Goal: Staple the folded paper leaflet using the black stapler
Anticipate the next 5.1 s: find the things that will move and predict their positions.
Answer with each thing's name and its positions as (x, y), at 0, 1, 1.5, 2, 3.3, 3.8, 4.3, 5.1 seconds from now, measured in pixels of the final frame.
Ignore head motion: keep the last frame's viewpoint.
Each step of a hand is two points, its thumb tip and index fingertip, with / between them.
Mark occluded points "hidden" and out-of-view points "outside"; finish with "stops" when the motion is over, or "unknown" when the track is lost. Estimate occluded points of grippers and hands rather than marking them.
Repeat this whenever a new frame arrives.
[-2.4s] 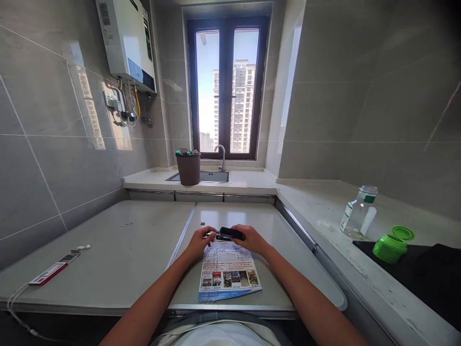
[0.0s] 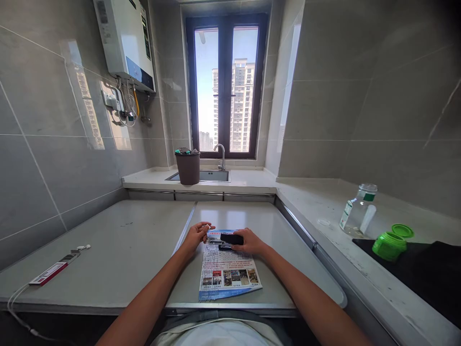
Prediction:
small strip of staples: (211, 227) (215, 234) (219, 236) hidden hidden hidden hidden (203, 224)
left hand: (210, 226)/(211, 225) (216, 232)/(214, 237) (218, 239)/(220, 238) (220, 247)/(225, 239) (217, 242)/(224, 233) (213, 234)/(217, 231) (211, 231)/(213, 231) (208, 229)/(208, 230)

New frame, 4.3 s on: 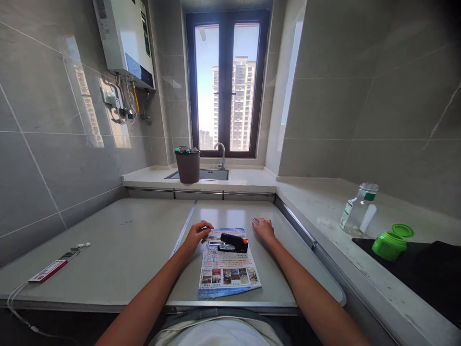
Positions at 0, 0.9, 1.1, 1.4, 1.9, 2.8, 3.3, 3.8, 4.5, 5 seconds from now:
black stapler: (233, 243) (233, 243) (233, 243) (233, 243) (233, 243) (233, 243) (233, 242) (231, 241) (233, 236) (236, 234)
small strip of staples: hidden (203, 222) (203, 222) (203, 222) hidden hidden (216, 229) (218, 234) (219, 236) hidden
left hand: (211, 230)/(213, 230) (208, 227)/(208, 228) (206, 226)/(207, 228) (199, 222)/(200, 219) (202, 223)/(205, 223) (218, 226)/(218, 226) (218, 231)/(217, 228) (221, 236)/(219, 233) stops
right hand: (254, 222)/(253, 220) (256, 226)/(256, 222) (256, 226)/(256, 222) (256, 227)/(256, 223) (258, 228)/(257, 224) (241, 223)/(239, 223) (233, 247)/(226, 232) (230, 247)/(223, 234) (234, 240)/(228, 229) (235, 239)/(229, 227)

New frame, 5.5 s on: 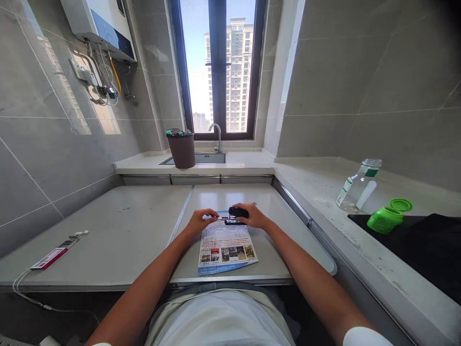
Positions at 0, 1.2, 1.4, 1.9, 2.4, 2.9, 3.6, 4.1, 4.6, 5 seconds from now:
black stapler: (237, 215) (231, 222) (230, 223) (230, 223) (230, 223) (230, 223) (244, 205) (250, 207) (252, 209) (247, 213)
left hand: (218, 219)/(219, 217) (223, 230)/(225, 215) (224, 230)/(224, 216) (224, 230)/(223, 217) (223, 229)/(222, 217) (224, 228)/(222, 217) (220, 224)/(221, 222) stops
right hand: (235, 220)/(231, 209) (227, 228)/(223, 217) (226, 228)/(222, 218) (225, 228)/(221, 219) (225, 228)/(221, 219) (224, 228)/(221, 218) (241, 204)/(242, 199) (247, 207)/(248, 202) (251, 211)/(248, 204) (244, 216)/(240, 208)

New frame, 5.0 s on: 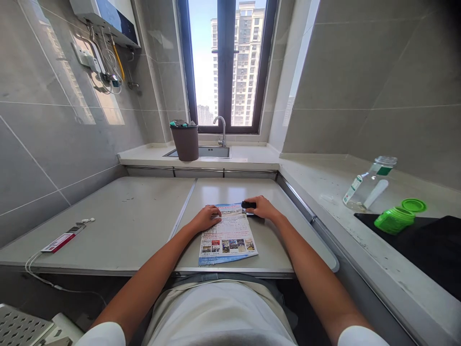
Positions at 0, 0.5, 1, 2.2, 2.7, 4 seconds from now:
right hand: (247, 211)/(243, 202) (242, 208)/(238, 205) (241, 210)/(237, 207) (241, 212)/(238, 210) (241, 213)/(240, 213) (247, 206)/(244, 204)

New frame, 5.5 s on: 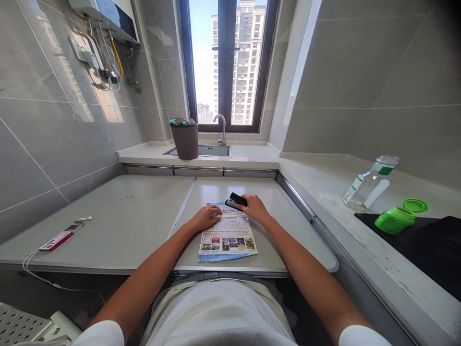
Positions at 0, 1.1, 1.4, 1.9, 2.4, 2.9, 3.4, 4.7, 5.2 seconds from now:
black stapler: (237, 202) (230, 213) (231, 213) (235, 213) (242, 213) (252, 213) (265, 214) (269, 214) (269, 214)
folded printed paper leaflet: (227, 233) (227, 233) (229, 233) (233, 233) (240, 232) (249, 230) (265, 231) stops
right hand: (238, 205)/(240, 203) (230, 218)/(232, 214) (232, 219)/(232, 213) (237, 220)/(236, 214) (243, 220)/(241, 213) (253, 220)/(249, 212) (269, 221)/(261, 212) (267, 202)/(270, 203) (268, 205)/(269, 205)

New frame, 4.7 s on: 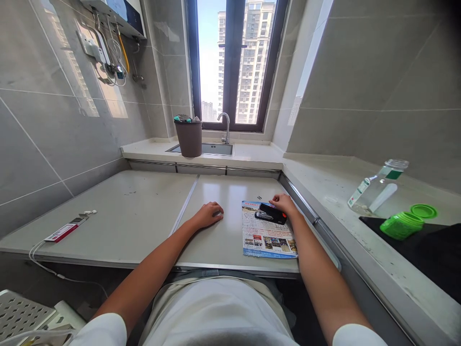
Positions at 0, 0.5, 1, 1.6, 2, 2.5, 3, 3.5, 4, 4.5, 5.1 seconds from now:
black stapler: (271, 214) (271, 214) (270, 214) (266, 216) (261, 218) (245, 219) (240, 219) (220, 212) (219, 213) (219, 212) (217, 210)
folded printed paper leaflet: (268, 231) (268, 231) (267, 231) (263, 235) (260, 239) (241, 238) (236, 239) (213, 231) stops
small strip of staples: (259, 197) (259, 197) (259, 197) (259, 197) (259, 197) (259, 197) (259, 197) (259, 197) (229, 200) hidden hidden
left hand: (223, 216)/(223, 215) (222, 217)/(224, 215) (223, 217)/(224, 215) (229, 221)/(235, 215) (230, 224)/(238, 221) (225, 215)/(224, 215) (223, 213)/(226, 212) (205, 207)/(208, 206) (205, 209)/(209, 208) (203, 208)/(207, 206) (204, 206)/(213, 205)
right hand: (270, 202)/(272, 204) (270, 205)/(272, 206) (267, 205)/(268, 204) (258, 207)/(256, 202) (252, 209)/(248, 202) (242, 207)/(236, 204) (242, 210)/(237, 209) (234, 212)/(229, 206) (232, 209)/(227, 204) (216, 204)/(210, 198) (216, 215)/(217, 206)

